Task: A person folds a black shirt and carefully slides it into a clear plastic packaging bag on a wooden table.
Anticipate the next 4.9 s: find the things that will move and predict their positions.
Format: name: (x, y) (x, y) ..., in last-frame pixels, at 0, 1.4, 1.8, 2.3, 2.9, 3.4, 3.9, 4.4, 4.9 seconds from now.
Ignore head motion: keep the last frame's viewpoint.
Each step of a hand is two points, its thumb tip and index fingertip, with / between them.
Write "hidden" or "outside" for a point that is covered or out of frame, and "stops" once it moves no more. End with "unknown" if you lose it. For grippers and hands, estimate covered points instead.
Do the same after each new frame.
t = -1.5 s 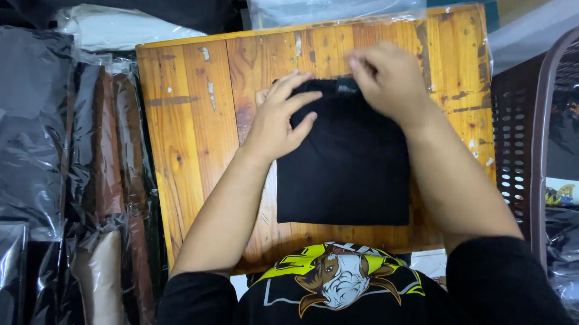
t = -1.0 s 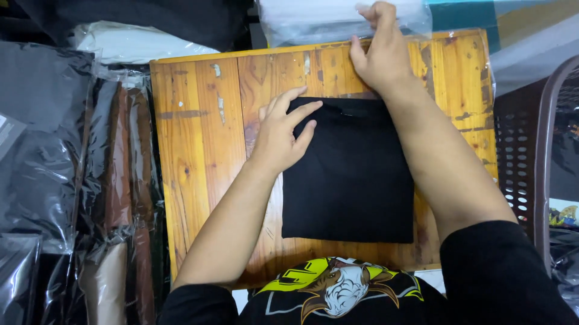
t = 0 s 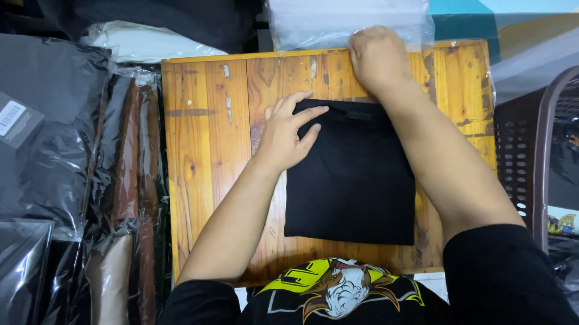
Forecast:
clear plastic packaging bag: (348, 25) (346, 131) (350, 177) (340, 177) (356, 172) (361, 81) (351, 66) (363, 64) (361, 54)
left hand: (317, 124)/(327, 109) (279, 95)/(279, 80) (289, 111)/(287, 97) (290, 113)/(292, 101) (290, 111)/(297, 99) (308, 135)/(308, 112) (286, 111)/(295, 98) (304, 111)/(310, 96) (307, 120)/(313, 101)
right hand: (351, 42)/(354, 49) (340, 214)/(332, 212) (350, 244)/(345, 236) (405, 117)/(412, 102) (439, 95)/(438, 100) (477, 104)/(490, 86) (421, 115)/(447, 89) (394, 132)/(457, 110) (395, 142)/(396, 133)

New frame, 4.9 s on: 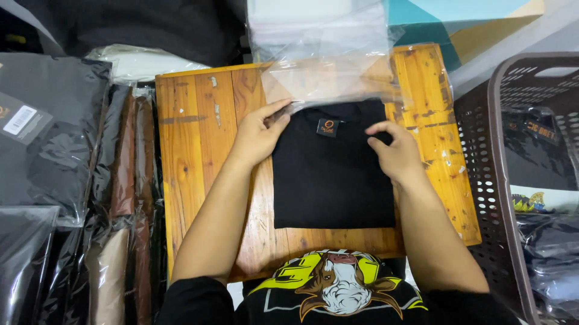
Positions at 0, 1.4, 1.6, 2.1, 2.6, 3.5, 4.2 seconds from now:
folded black shirt: (333, 163) (355, 154) (354, 157) (379, 141) (383, 137) (377, 145) (364, 160)
clear plastic packaging bag: (327, 59) (275, 65) (255, 96) (275, 91) stops
left hand: (287, 119)/(290, 102) (202, 88)/(203, 88) (237, 141)/(233, 116) (263, 156)/(265, 150) (307, 197)/(291, 154) (298, 142)/(305, 132) (301, 156)/(295, 135)
right hand: (369, 136)/(369, 128) (345, 134)/(340, 130) (342, 137)/(335, 133) (379, 122)/(379, 120) (388, 120)/(387, 119) (376, 130)/(374, 130) (356, 147)/(360, 144)

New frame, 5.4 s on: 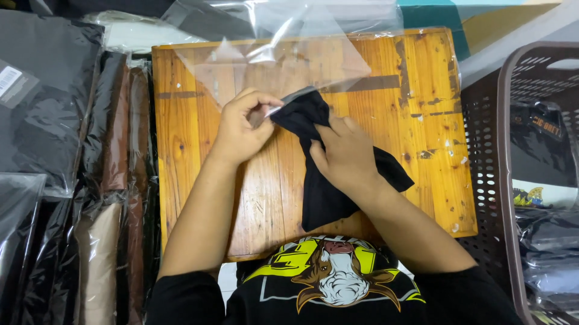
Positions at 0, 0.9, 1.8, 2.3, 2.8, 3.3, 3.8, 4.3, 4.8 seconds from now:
folded black shirt: (335, 162) (323, 159) (314, 141) (315, 138) (316, 139) (316, 140) (320, 141) (329, 149) (328, 176)
clear plastic packaging bag: (270, 54) (274, 64) (283, 65) (289, 75) (290, 81) (298, 83) (308, 90) (329, 103) (331, 123)
left hand: (274, 119)/(282, 103) (303, 130)/(300, 135) (308, 134)/(313, 113) (314, 152)/(323, 131) (251, 109)/(219, 97) (256, 101)/(223, 89) (281, 108)/(259, 89) (296, 126)/(292, 112) (293, 149)/(291, 136)
right hand: (314, 138)/(314, 132) (303, 130)/(301, 127) (326, 110)/(322, 76) (327, 130)/(339, 96) (392, 102)/(394, 96) (360, 88)/(362, 81) (366, 92)/(374, 86) (366, 130)/(372, 114) (373, 158)/(384, 130)

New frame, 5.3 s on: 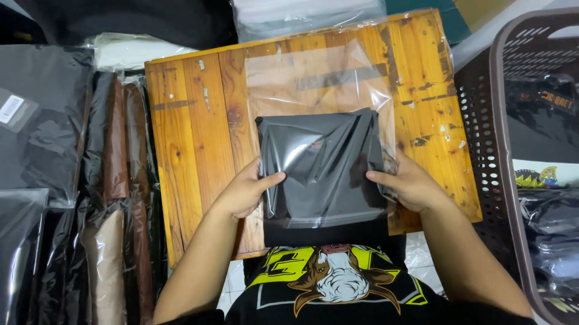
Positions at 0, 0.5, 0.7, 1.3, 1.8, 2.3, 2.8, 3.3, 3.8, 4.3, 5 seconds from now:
folded black shirt: (323, 179) (323, 184) (321, 184) (311, 113) (313, 109) (307, 98) (304, 85) (303, 89) (303, 88) (297, 81) (301, 79)
clear plastic packaging bag: (321, 140) (322, 162) (321, 163) (310, 107) (312, 107) (308, 102) (304, 95) (303, 98) (305, 102) (300, 96) (304, 96)
left hand: (283, 171)/(282, 158) (282, 203)/(282, 187) (280, 215)/(280, 197) (280, 154)/(275, 136) (280, 159)/(276, 140) (284, 164)/(276, 142) (282, 171)/(250, 141) (318, 177)/(319, 157) (304, 181)/(315, 172) (305, 184)/(313, 180) (265, 162)/(246, 136)
right hand: (365, 177)/(378, 141) (374, 214)/(375, 180) (373, 225)/(371, 193) (388, 147)/(408, 126) (317, 189)/(307, 171) (305, 160)/(296, 132) (307, 148)/(306, 122) (305, 153)/(316, 112) (314, 152)/(301, 122) (304, 139)/(293, 110) (319, 142)/(308, 112)

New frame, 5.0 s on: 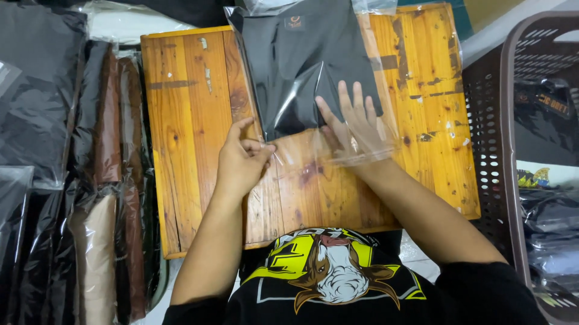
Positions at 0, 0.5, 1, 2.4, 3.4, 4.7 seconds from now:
folded black shirt: (309, 65) (305, 63) (306, 62) (299, 73) (294, 142) (294, 145)
clear plastic packaging bag: (314, 83) (308, 81) (311, 81) (305, 78) (312, 139) (313, 142)
left hand: (269, 150)/(250, 122) (270, 150)/(251, 120) (266, 144)/(247, 116) (243, 127)/(231, 104) (237, 134)/(225, 130) (267, 87)/(261, 82)
right hand: (325, 132)/(317, 100) (313, 130)/(293, 99) (322, 143)/(315, 111) (357, 116)/(354, 99) (380, 128)/(369, 124) (386, 109)/(398, 100)

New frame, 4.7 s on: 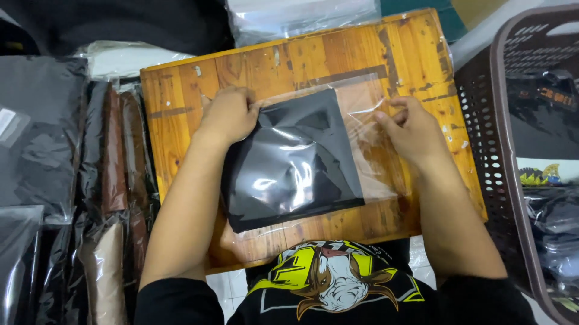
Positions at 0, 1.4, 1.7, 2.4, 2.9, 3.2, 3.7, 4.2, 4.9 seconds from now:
folded black shirt: (291, 160) (319, 162) (319, 160) (320, 173) (318, 172) (318, 172) (319, 182) stops
clear plastic packaging bag: (309, 156) (313, 143) (314, 142) (317, 154) (316, 155) (317, 154) (317, 163) stops
left hand: (260, 106)/(255, 102) (254, 174)/(242, 144) (249, 161)/(236, 138) (284, 107)/(268, 79) (281, 112)/(276, 104) (292, 121)/(289, 106) (288, 122)/(289, 116) (237, 105)/(231, 109) (234, 99)/(235, 95)
right hand: (379, 119)/(391, 109) (381, 109)/(396, 81) (377, 119)/(385, 86) (329, 104)/(330, 69) (330, 113)/(336, 97) (326, 122)/(327, 100) (329, 125)/(330, 116) (374, 81)/(380, 63) (371, 89)/(381, 79)

